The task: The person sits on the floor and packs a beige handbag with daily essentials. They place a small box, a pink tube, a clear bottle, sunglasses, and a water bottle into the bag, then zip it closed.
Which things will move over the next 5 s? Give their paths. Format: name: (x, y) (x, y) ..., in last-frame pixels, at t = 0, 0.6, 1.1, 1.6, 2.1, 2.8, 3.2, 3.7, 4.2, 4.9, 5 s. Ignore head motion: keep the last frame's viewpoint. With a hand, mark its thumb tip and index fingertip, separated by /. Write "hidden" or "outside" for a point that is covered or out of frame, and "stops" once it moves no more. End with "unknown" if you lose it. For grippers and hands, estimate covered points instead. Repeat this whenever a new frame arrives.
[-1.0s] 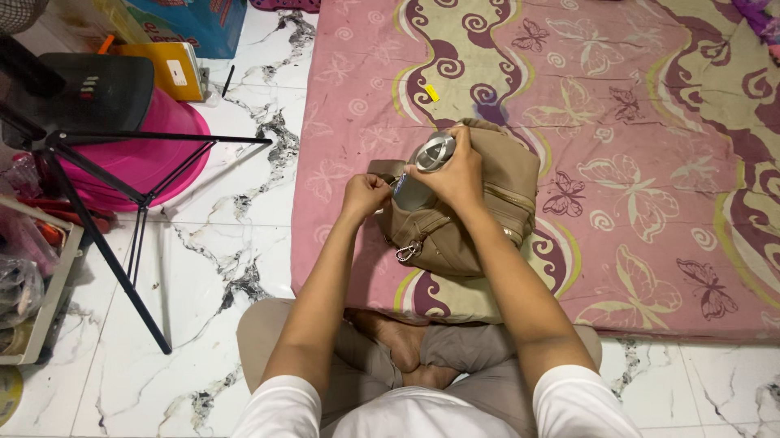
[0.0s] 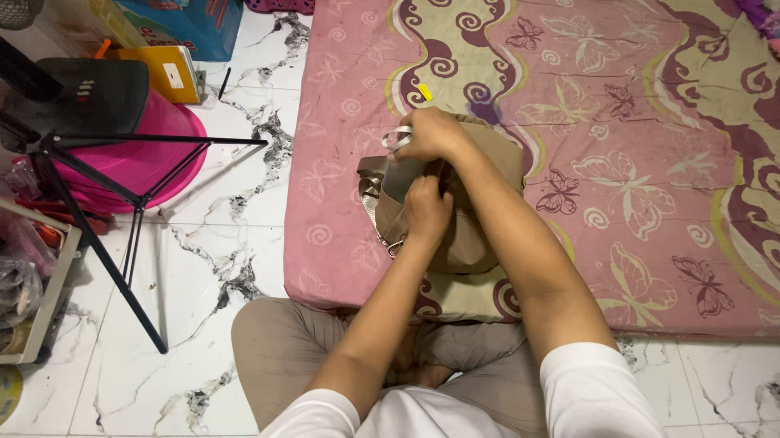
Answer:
beige backpack-style handbag: (461, 201) (466, 206) (467, 209) (462, 210) (458, 211) (456, 208) (452, 212) (454, 207) (432, 180) (431, 170) (431, 171)
gray water bottle with silver lid: (401, 168) (399, 188) (402, 197) (390, 196) (405, 200) (405, 200) (405, 200) (405, 220) (491, 208) (507, 207) (507, 207)
left hand: (444, 191)/(439, 183) (448, 197)/(446, 196) (448, 204)/(449, 203) (442, 209)/(436, 209) (394, 174)/(400, 171) (425, 164)/(420, 163) (387, 173)/(391, 186) (399, 201)/(408, 193) (453, 190)/(432, 194) (435, 229)/(424, 219) (437, 226)/(424, 217)
right hand: (398, 163)/(405, 138) (406, 196)/(409, 164) (420, 200)/(415, 178) (405, 202)/(403, 186) (487, 165)/(501, 132) (508, 163)/(504, 162) (502, 145)/(504, 154) (478, 147)/(469, 136) (450, 118)/(441, 112) (437, 215)/(440, 217) (439, 213)/(443, 216)

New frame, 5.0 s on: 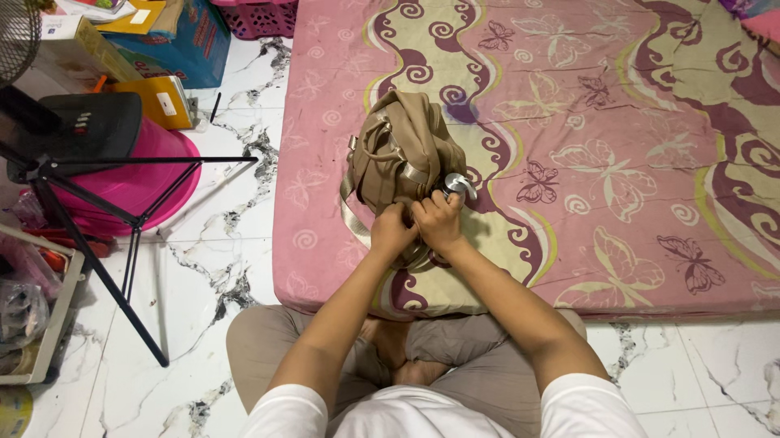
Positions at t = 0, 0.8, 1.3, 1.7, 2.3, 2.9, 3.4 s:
beige backpack-style handbag: (406, 168) (411, 165) (414, 170) (413, 168) (418, 178) (416, 180) (435, 95)
gray water bottle with silver lid: (457, 190) (457, 190) (457, 190) (417, 222) (362, 183) (354, 189) (350, 117)
left hand: (418, 222)/(405, 214) (417, 230)/(411, 230) (383, 137)/(381, 134) (389, 73)/(391, 86) (414, 108)/(412, 95) (363, 117)/(369, 122) outside/(370, 8)
right hand: (416, 208)/(419, 210) (432, 203)/(430, 204) (450, 139)/(455, 139) (452, 172)/(458, 179) (464, 128)/(465, 116) (474, 123)/(470, 130) (533, 15)/(517, 24)

